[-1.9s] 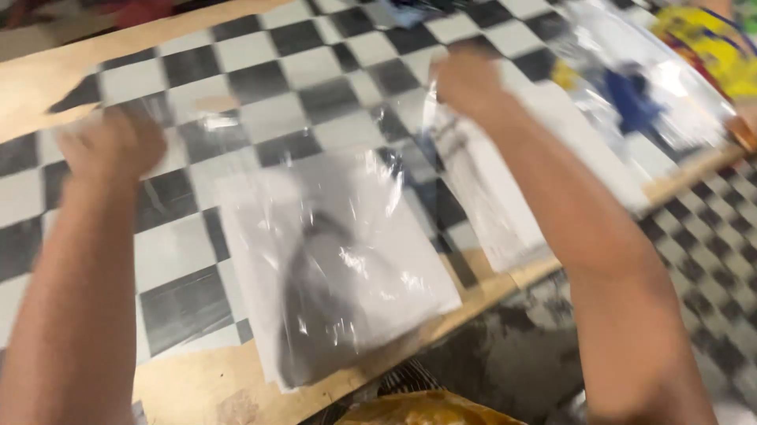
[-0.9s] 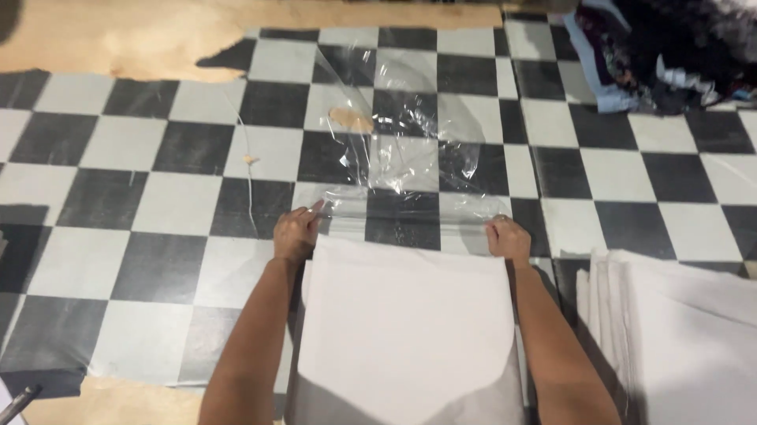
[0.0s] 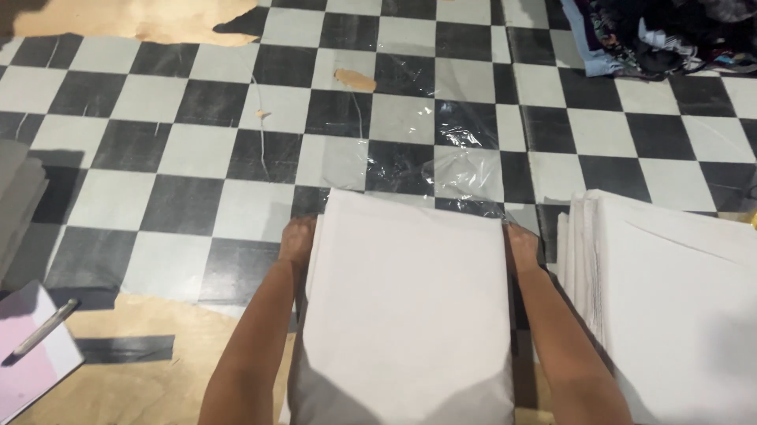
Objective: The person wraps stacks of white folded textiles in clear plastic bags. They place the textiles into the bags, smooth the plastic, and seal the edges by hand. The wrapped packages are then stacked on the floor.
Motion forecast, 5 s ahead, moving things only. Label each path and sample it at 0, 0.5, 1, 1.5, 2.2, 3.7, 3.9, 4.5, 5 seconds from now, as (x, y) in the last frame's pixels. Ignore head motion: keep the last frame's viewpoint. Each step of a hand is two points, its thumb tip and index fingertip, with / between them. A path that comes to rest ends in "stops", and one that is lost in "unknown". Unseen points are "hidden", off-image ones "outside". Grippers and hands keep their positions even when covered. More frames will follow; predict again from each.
clear plastic bag: (412, 159) (416, 162) (415, 169) (408, 161) (412, 154) (403, 171) (406, 167) (417, 180) (421, 184)
left hand: (317, 230)/(320, 225) (307, 231)/(320, 232) (317, 270)/(305, 255) (300, 223)/(316, 226) (330, 193)/(328, 195) (344, 240)/(325, 242) (339, 241)/(321, 244) (457, 288)/(472, 261) (495, 294)/(491, 257)
right hand: (498, 233)/(500, 231) (499, 254)/(499, 248) (511, 276)/(509, 272) (333, 252)/(347, 210) (334, 253)/(338, 216) (463, 225)/(475, 225) (477, 231)/(482, 232) (519, 246)/(518, 232) (509, 263)/(510, 256)

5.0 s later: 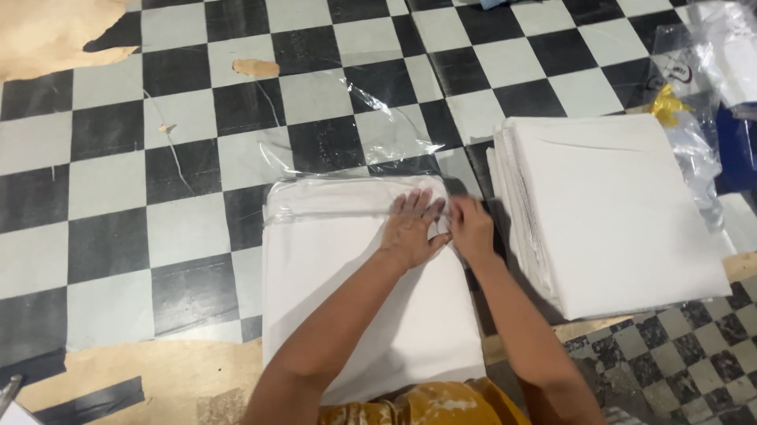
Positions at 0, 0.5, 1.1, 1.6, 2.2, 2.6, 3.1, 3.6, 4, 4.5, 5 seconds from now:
clear plastic bag: (352, 151) (354, 161) (354, 162) (352, 173) (350, 184) (354, 202) (355, 216) (354, 194) (362, 228) (361, 218) (373, 270)
stack of folded white textiles: (369, 286) (369, 286) (369, 286) (369, 286) (369, 286) (369, 286) (369, 286) (373, 279) (373, 300) stops
left hand: (447, 239)/(437, 205) (268, 218)/(265, 207) (262, 245)/(258, 223) (282, 278)/(294, 272) (305, 247)/(301, 211) (271, 315)/(256, 279) (261, 311)/(257, 281) (284, 298)/(309, 284) (286, 368)/(278, 338) (289, 311)/(270, 272) (303, 406)/(287, 366)
right hand: (454, 207)/(452, 200) (450, 222)/(450, 212) (455, 216)/(460, 208) (462, 254)/(449, 256) (404, 230)/(396, 206) (470, 266)/(463, 235) (467, 269)/(471, 261) (458, 273)/(447, 278) (485, 293)/(481, 288) (450, 256)/(448, 237) (486, 325)/(486, 299)

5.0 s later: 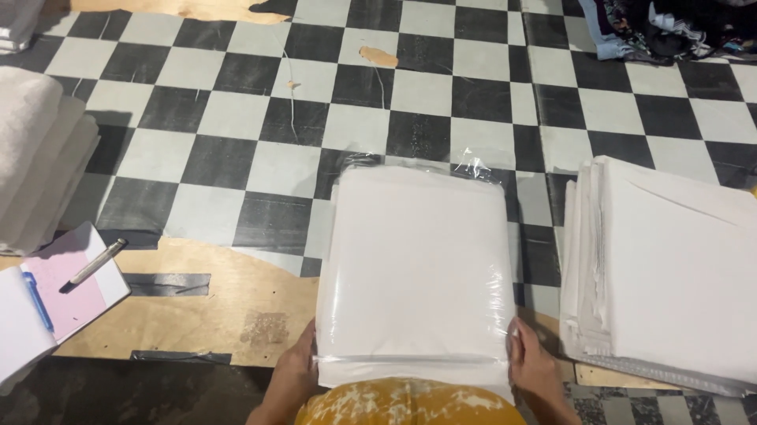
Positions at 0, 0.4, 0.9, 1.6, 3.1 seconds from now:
clear plastic bag: (418, 254) (415, 237) (419, 173) (427, 220) (431, 209)
stack of folded white textiles: (418, 277) (415, 266) (419, 190) (429, 206) (441, 201)
left hand: (320, 354)/(316, 315) (314, 323)/(329, 316) (328, 262)/(339, 256) (351, 268)/(349, 242) (463, 220)/(460, 246)
right hand: (512, 341)/(518, 317) (497, 334)/(495, 335) (501, 258)/(492, 253) (465, 299)/(460, 293) (485, 316)/(505, 309)

